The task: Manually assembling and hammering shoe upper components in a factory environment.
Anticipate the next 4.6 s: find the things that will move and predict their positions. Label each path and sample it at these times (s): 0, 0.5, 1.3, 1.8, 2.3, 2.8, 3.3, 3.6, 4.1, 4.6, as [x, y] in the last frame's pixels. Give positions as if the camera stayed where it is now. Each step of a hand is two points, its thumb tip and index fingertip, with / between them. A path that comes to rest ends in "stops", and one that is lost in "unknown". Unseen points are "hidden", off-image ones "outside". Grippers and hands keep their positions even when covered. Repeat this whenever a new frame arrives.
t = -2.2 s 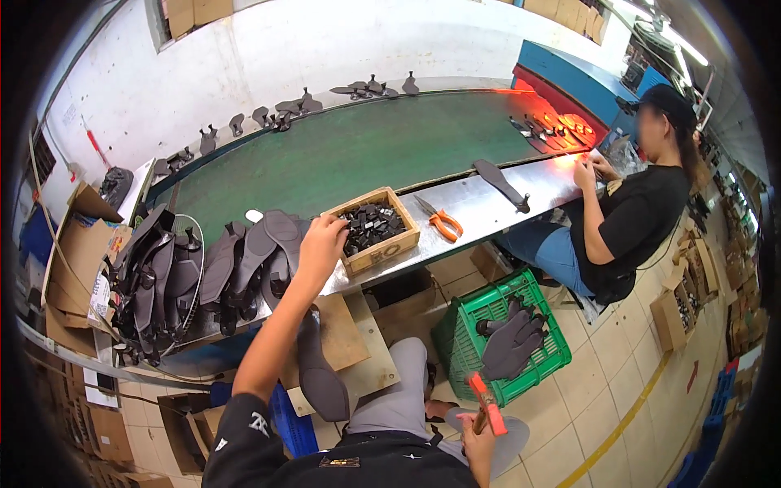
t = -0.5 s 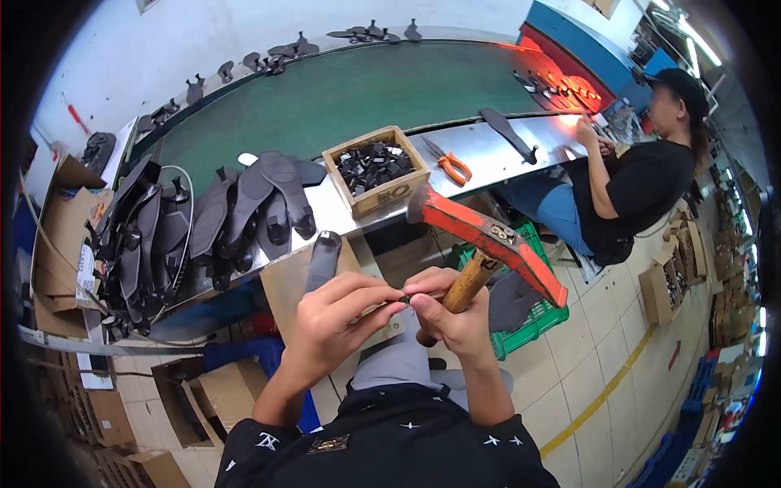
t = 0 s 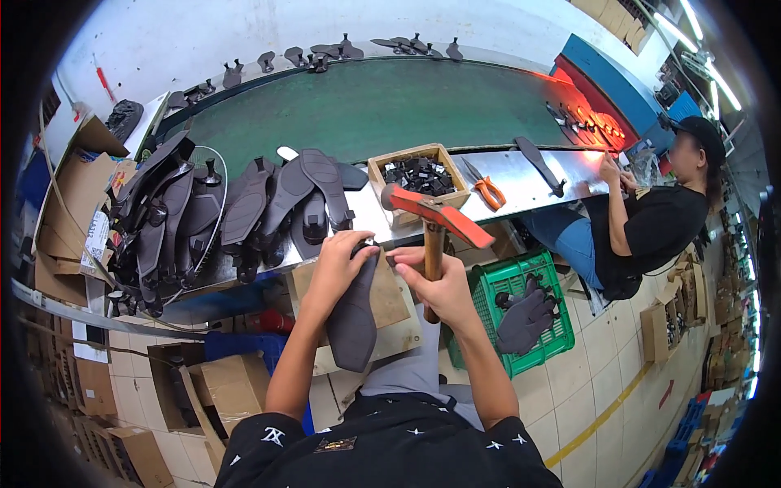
red-headed hammer with wooden handle: [433, 238] [373, 247] [387, 265] [396, 293] [409, 293] [397, 275] [389, 276] [384, 275] [384, 270] [429, 344]
dark high-heeled shoe sole: [354, 311] [369, 325] [368, 331] [370, 332] [370, 333] [365, 333] [363, 331] [363, 330] [364, 330] [371, 336]
small black heel tip: [390, 260] [352, 269] [358, 279] [358, 279] [358, 278] [352, 282] [350, 282] [349, 279] [348, 276] hidden
left hand: [376, 253]/[369, 236] [356, 282]/[346, 270] [359, 291]/[358, 272] [358, 289]/[360, 271] [363, 296]/[352, 249] [357, 291]/[355, 272] [354, 290]/[354, 272] [351, 287]/[351, 273] [353, 290]/[351, 267] [355, 308]/[319, 255]
right hand: [400, 269]/[399, 264] [362, 273]/[361, 263] [375, 301]/[377, 276] [398, 333]/[401, 299] [404, 332]/[409, 309] [386, 296]/[384, 285] [377, 299]/[377, 292] [372, 298]/[375, 292] [375, 298]/[375, 291] [395, 376]/[401, 334]

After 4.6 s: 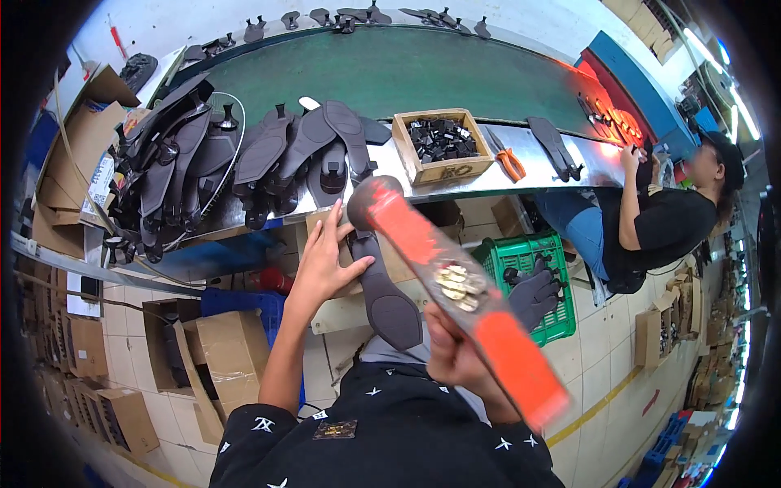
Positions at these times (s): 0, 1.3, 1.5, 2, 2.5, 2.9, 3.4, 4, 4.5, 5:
red-headed hammer with wooden handle: [454, 299] [377, 260] [377, 260] [377, 260] [377, 260] [377, 260] [377, 260] [377, 260] [478, 295] [527, 322]
dark high-heeled shoe sole: [384, 293] [414, 371] [446, 394] [472, 423] [475, 414] [561, 304] [563, 150] stops
dark high-heeled shoe sole: hidden hidden hidden hidden hidden hidden [316, 180] [390, 242] [371, 259] [383, 228]
small black heel tip: hidden [430, 329] [477, 370] [512, 399] [513, 391] hidden hidden hidden hidden hidden
left hand: [371, 262]/[337, 204] [429, 356]/[439, 353] [464, 389]/[476, 390] [498, 412]/[489, 415] [506, 403]/[501, 410] [317, 114]/[302, 115] [305, 190]/[299, 176] [355, 226]/[346, 200] [361, 247]/[322, 206] [443, 145]/[444, 136]
right hand: [415, 332]/[429, 282] [441, 333]/[421, 310] [481, 383]/[470, 358] [513, 409]/[509, 389] [516, 404]/[506, 382] [531, 325]/[527, 318] [563, 176]/[571, 173] [483, 342]/[473, 289] [474, 323]/[481, 310] [503, 326]/[495, 336]

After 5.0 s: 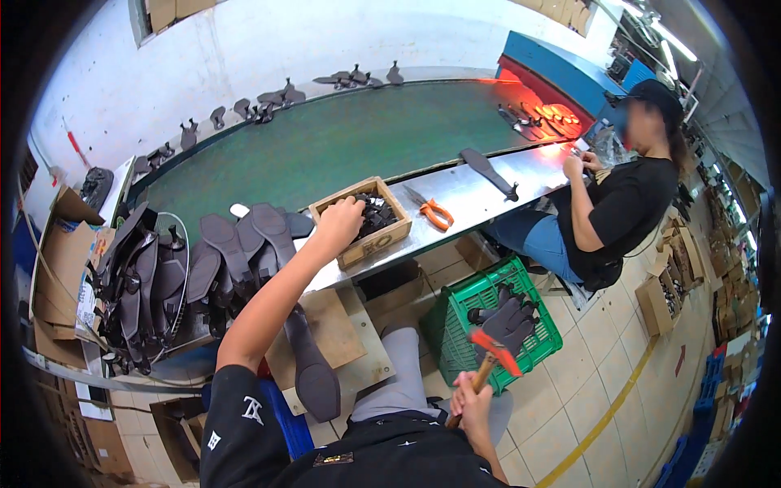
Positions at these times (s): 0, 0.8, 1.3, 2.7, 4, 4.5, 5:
red-headed hammer with wooden handle: [489, 362] [436, 321] [419, 333] [289, 327] [304, 329] [342, 344] [301, 323]
dark high-heeled shoe sole: [309, 364] [309, 364] [309, 364] [325, 378] [325, 376] [322, 375] [342, 437]
small black heel tip: hidden [377, 348] [354, 381] hidden [300, 320] [298, 324] [318, 388]
left hand: [360, 219]/[359, 210] [366, 355]/[370, 340] [357, 390]/[344, 371] [300, 334]/[292, 315] [306, 333]/[290, 304] [311, 342]/[268, 297] [325, 407]/[330, 396]
right hand: [464, 373]/[459, 384] [386, 357]/[379, 335] [365, 384]/[359, 367] [317, 328]/[298, 316] [319, 358]/[318, 336] [318, 368]/[304, 343] [336, 337]/[326, 312]

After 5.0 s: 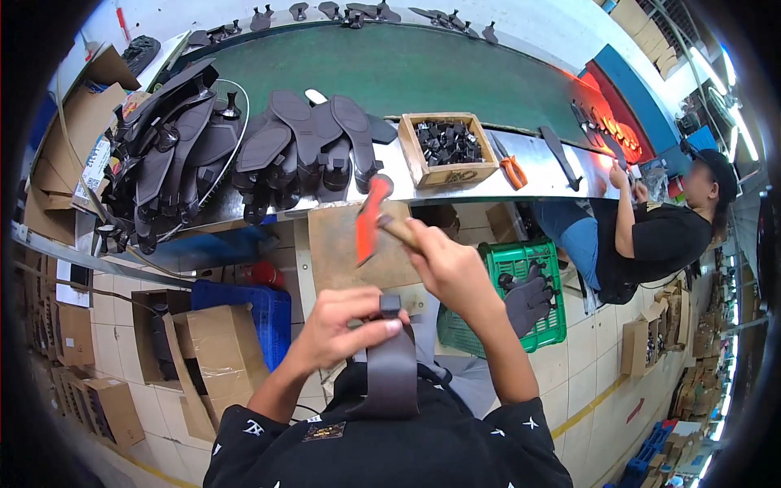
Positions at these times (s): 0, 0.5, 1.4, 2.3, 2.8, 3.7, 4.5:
red-headed hammer with wooden handle: [384, 224] [388, 264] [388, 264] [388, 264] [388, 264] [509, 308] [520, 326]
dark high-heeled shoe sole: [392, 366] [412, 390] hidden [548, 135] [558, 156] stops
dark high-heeled shoe sole: hidden hidden hidden hidden hidden [368, 267] [382, 285]
small black heel tip: [390, 303] [432, 335] hidden hidden hidden hidden hidden
left hand: [394, 327]/[399, 316] [427, 360]/[436, 369] [322, 141]/[308, 129] [299, 253]/[296, 238] [364, 243]/[357, 202] [352, 261]/[302, 219] [420, 130]/[421, 128]
right hand: [415, 252]/[418, 220] [445, 351]/[411, 334] [518, 258]/[509, 257] [560, 151]/[566, 148] [535, 136]/[536, 135] [480, 321]/[477, 320] [495, 325]/[490, 320]

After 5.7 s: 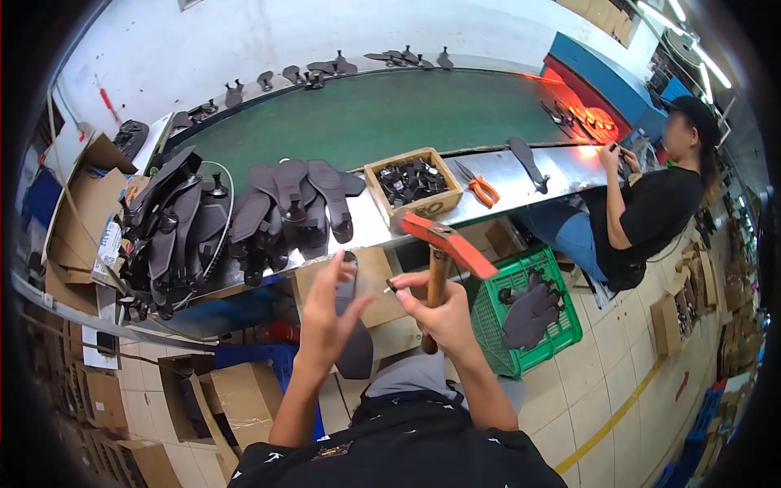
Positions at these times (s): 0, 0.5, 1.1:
red-headed hammer with wooden handle: [439, 262] [339, 254] [332, 271]
small black heel tip: [392, 285] [335, 277] hidden
left hand: [363, 298]/[338, 257] [338, 285]/[331, 271] [339, 289]/[332, 273]
right hand: [398, 297]/[396, 288] [343, 276]/[339, 263] [356, 283]/[344, 267]

